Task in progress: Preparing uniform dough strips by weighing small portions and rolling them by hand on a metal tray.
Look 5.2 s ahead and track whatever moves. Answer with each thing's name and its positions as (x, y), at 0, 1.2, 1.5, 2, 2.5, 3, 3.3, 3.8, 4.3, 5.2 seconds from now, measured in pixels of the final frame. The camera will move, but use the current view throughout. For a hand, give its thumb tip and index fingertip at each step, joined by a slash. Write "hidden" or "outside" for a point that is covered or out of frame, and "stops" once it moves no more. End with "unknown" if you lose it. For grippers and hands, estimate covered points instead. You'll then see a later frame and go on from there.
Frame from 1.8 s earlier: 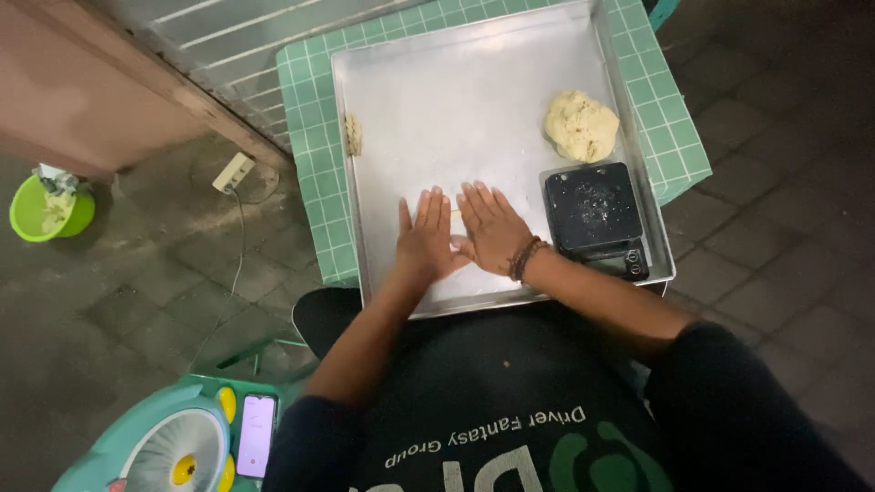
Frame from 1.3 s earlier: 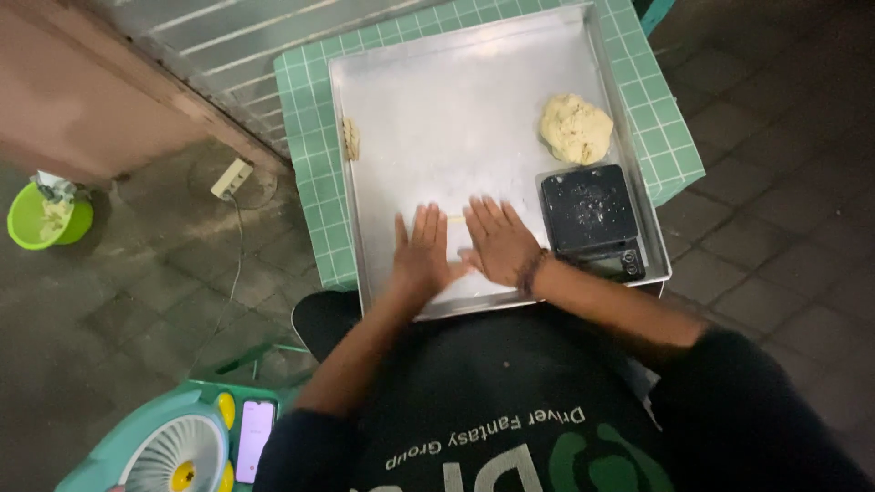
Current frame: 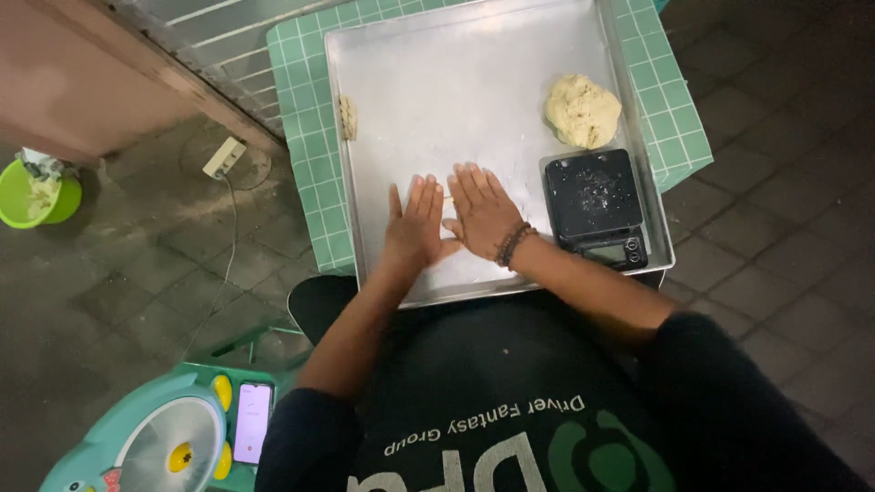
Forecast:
thin dough strip: (448, 197) (461, 204) (460, 204) (458, 203) (461, 203) (460, 204) (465, 208) (449, 204) (450, 207) (452, 213)
left hand: (462, 242)/(442, 192) (457, 257)/(434, 207) (468, 246)/(444, 193) (476, 251)/(454, 197) (477, 246)/(451, 195) (468, 247)/(438, 199) (455, 238)/(436, 201) (426, 211)/(429, 201) (449, 242)/(447, 200) (461, 272)/(444, 211)
right hand: (446, 228)/(451, 184) (474, 232)/(485, 187) (460, 233)/(462, 190) (455, 242)/(460, 196) (468, 241)/(466, 192) (474, 241)/(478, 195) (481, 229)/(493, 188) (461, 198)/(465, 193) (450, 237)/(450, 199) (453, 250)/(458, 202)

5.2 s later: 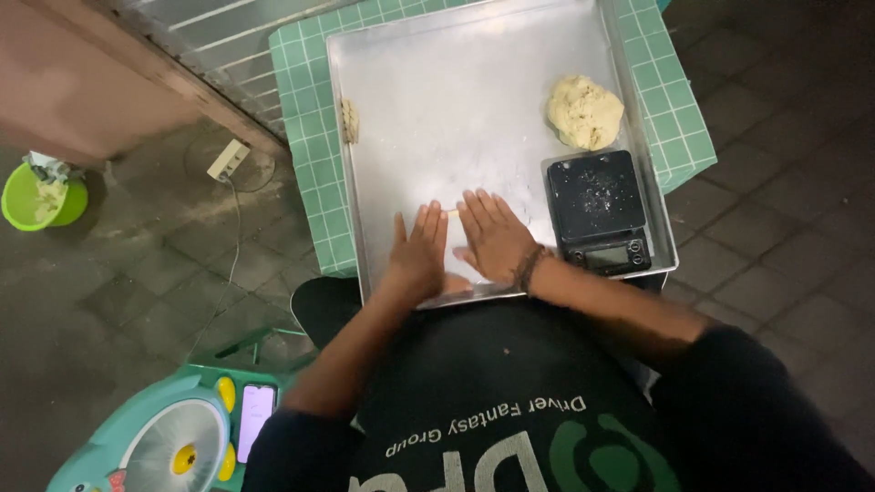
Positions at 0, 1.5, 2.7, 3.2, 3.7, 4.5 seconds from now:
left hand: (462, 272)/(445, 211) (476, 256)/(448, 195) (466, 259)/(434, 206) (479, 270)/(458, 215) (473, 264)/(450, 206) (473, 258)/(440, 205)
right hand: (454, 250)/(459, 202) (453, 232)/(457, 186) (485, 236)/(492, 191) (464, 258)/(464, 213) (460, 253)/(463, 209) (460, 249)/(467, 204)

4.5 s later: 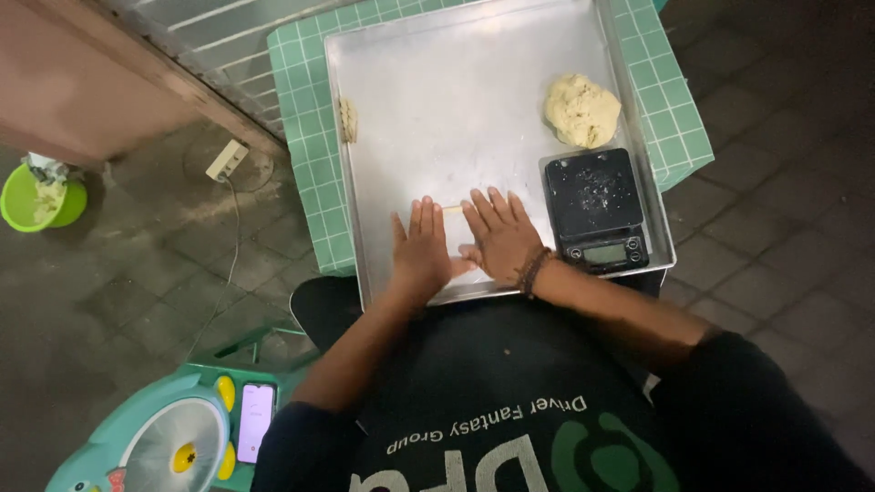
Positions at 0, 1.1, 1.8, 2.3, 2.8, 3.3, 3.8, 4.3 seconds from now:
left hand: (472, 258)/(438, 205) (478, 258)/(456, 203) (474, 245)/(452, 194) (477, 245)/(444, 191) (438, 224)/(428, 194) (430, 217)/(428, 209) (455, 244)/(449, 203) (463, 265)/(442, 210)
right hand: (459, 249)/(465, 203) (462, 243)/(463, 199) (458, 231)/(460, 185) (457, 223)/(466, 178) (485, 203)/(487, 176) (471, 203)/(477, 194) (449, 242)/(453, 200) (449, 249)/(454, 206)

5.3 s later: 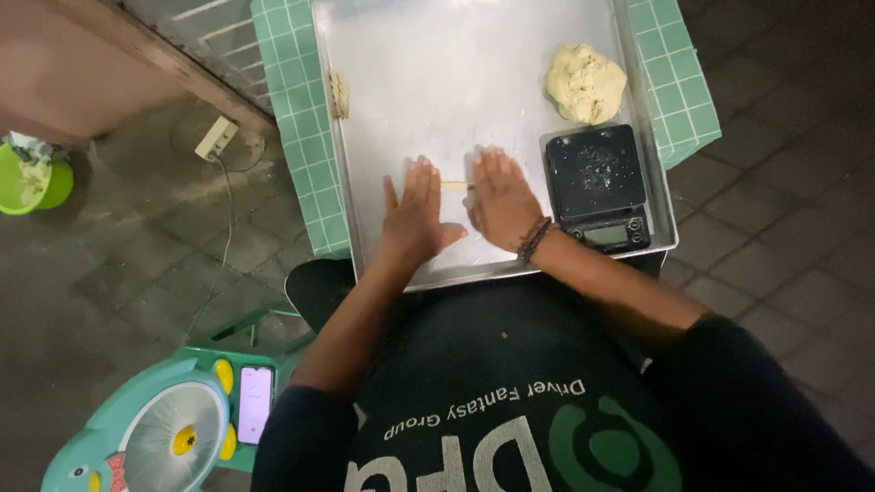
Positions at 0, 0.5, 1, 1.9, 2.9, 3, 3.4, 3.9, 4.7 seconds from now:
left hand: (462, 228)/(437, 171) (476, 236)/(453, 176) (480, 228)/(449, 167) (476, 225)/(442, 173) (471, 235)/(440, 178) (467, 238)/(440, 181) (463, 235)/(433, 182) (454, 238)/(429, 186) (444, 247)/(413, 197)
right hand: (469, 206)/(475, 159) (457, 214)/(463, 168) (459, 209)/(467, 162) (470, 213)/(480, 167) (443, 215)/(449, 168) (445, 224)/(449, 175) (445, 212)/(455, 165) (438, 221)/(443, 178) (430, 227)/(440, 174)

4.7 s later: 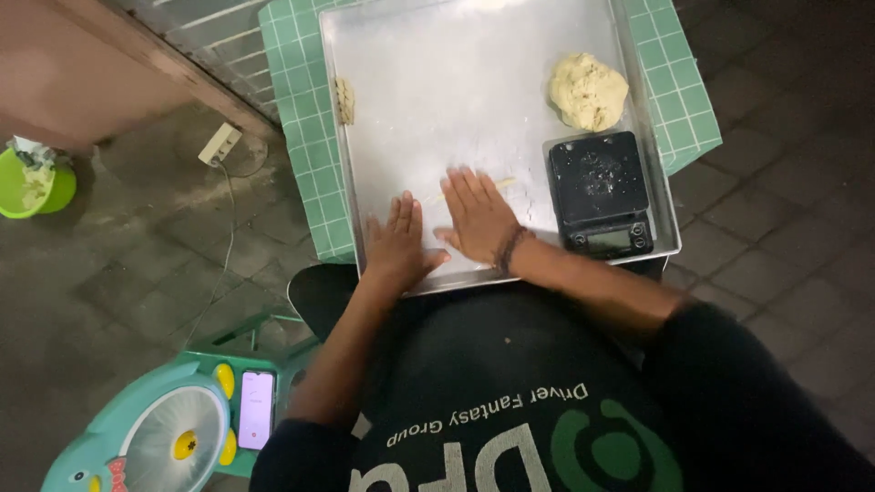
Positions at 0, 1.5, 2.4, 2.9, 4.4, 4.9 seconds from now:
thin dough strip: (446, 197) (462, 176) (471, 170) (467, 177) (463, 215) (469, 215)
left hand: (448, 253)/(418, 204) (468, 228)/(446, 179) (477, 215)/(448, 172) (457, 207)/(442, 177) (460, 215)/(459, 218) (467, 222)/(469, 221)
right hand: (434, 233)/(444, 181) (469, 206)/(481, 162) (475, 204)/(491, 158) (487, 191)/(493, 160) (465, 202)/(467, 197) (477, 203)/(468, 194)

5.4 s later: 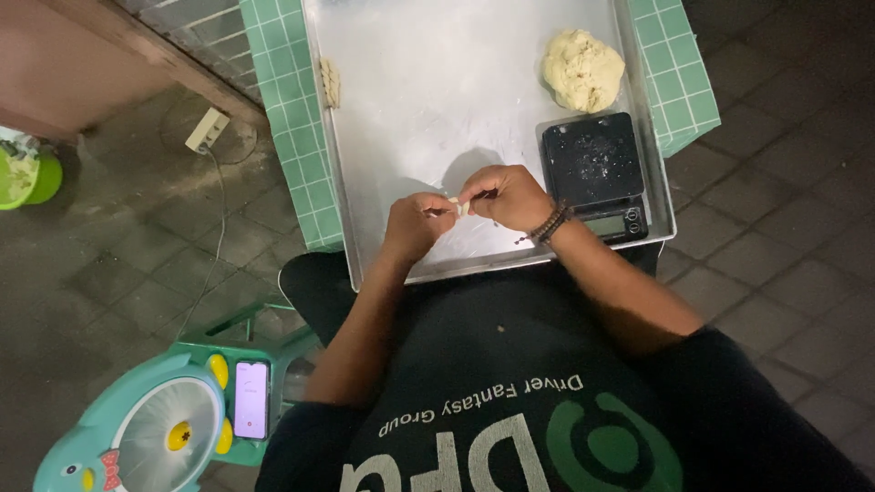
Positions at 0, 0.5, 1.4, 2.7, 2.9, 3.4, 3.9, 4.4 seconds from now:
thin dough strip: (459, 206) (462, 206) (460, 201) (460, 199) (460, 201) (455, 201) (451, 190) (388, 121)
left hand: (455, 214)/(453, 206) (460, 216)/(453, 200) (462, 206)/(459, 201) (463, 212)/(464, 203) (462, 212)/(460, 211) (449, 212)/(448, 203) (437, 207)/(440, 193) (383, 154)/(386, 149)
right hand: (470, 201)/(460, 195) (471, 199)/(459, 192) (467, 200)/(462, 188) (470, 197)/(463, 184) (472, 195)/(464, 185) (469, 195)/(463, 192) (455, 168)/(461, 182) (387, 95)/(398, 100)

